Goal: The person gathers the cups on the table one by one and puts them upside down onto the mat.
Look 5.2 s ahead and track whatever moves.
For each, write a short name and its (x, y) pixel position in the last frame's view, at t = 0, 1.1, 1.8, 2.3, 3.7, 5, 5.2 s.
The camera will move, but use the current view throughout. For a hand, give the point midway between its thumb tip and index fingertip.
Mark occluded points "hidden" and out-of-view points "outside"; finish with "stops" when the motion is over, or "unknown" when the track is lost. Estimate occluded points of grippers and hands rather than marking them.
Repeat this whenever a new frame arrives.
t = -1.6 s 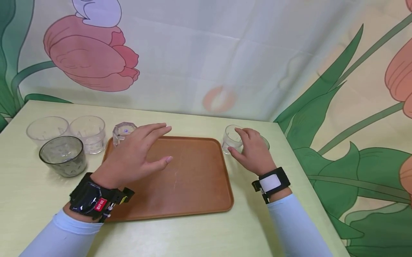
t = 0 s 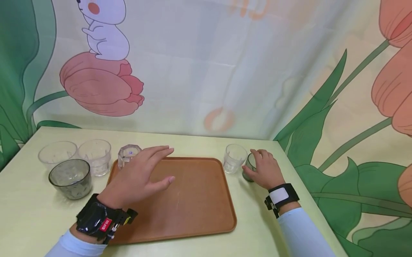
smoky gray faceted tumbler: (253, 168) (252, 168) (253, 165) (255, 164) (250, 162) (233, 163) (232, 164)
right hand: (238, 155) (239, 155) (239, 154) (241, 153) (236, 151) (222, 152) (221, 153)

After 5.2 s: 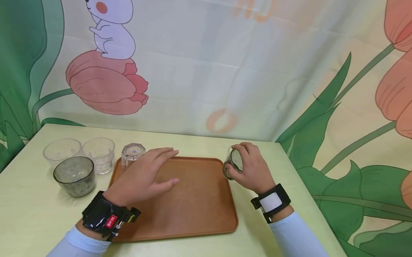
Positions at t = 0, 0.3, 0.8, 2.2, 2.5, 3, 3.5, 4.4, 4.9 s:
smoky gray faceted tumbler: (234, 164) (232, 165) (228, 165) (217, 166) (216, 166) (211, 166) (206, 168) (198, 171) (195, 170)
left hand: (177, 161) (177, 162) (178, 164) (187, 169) stops
right hand: (223, 153) (221, 153) (220, 153) (209, 155) (207, 155) (203, 156) (198, 156) (192, 159) (191, 158)

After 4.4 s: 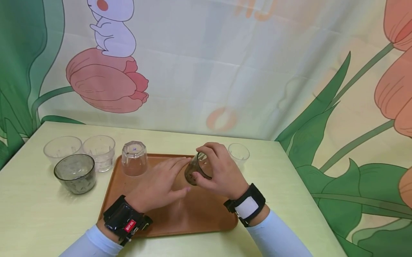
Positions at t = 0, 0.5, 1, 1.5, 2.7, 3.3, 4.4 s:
right hand: (193, 157) (191, 155) (190, 155) (186, 158) (206, 151) (213, 158) (217, 173)

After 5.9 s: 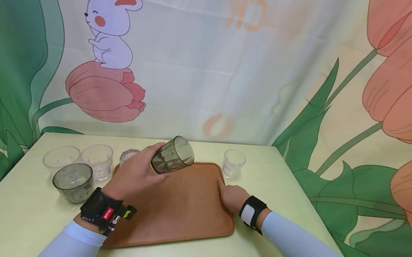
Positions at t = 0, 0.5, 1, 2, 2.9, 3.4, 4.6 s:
smoky gray faceted tumbler: (173, 155) (168, 151) (166, 153) (167, 156) (166, 157) (164, 158) (159, 164)

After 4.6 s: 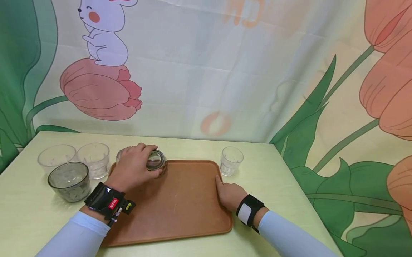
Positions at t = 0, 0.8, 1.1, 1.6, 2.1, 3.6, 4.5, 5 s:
left hand: (160, 155) (160, 156) (161, 156) (161, 156) (160, 155) (162, 153) (171, 155) (173, 157)

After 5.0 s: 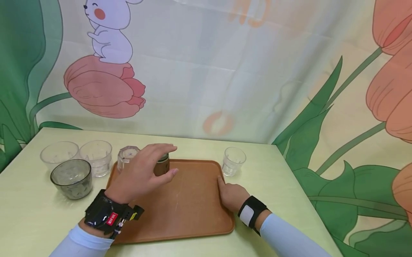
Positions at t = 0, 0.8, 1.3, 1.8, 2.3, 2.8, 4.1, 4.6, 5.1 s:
right hand: (214, 177) (213, 174) (206, 164) (199, 156) (196, 157) (194, 156) (204, 154) (209, 154) (211, 153)

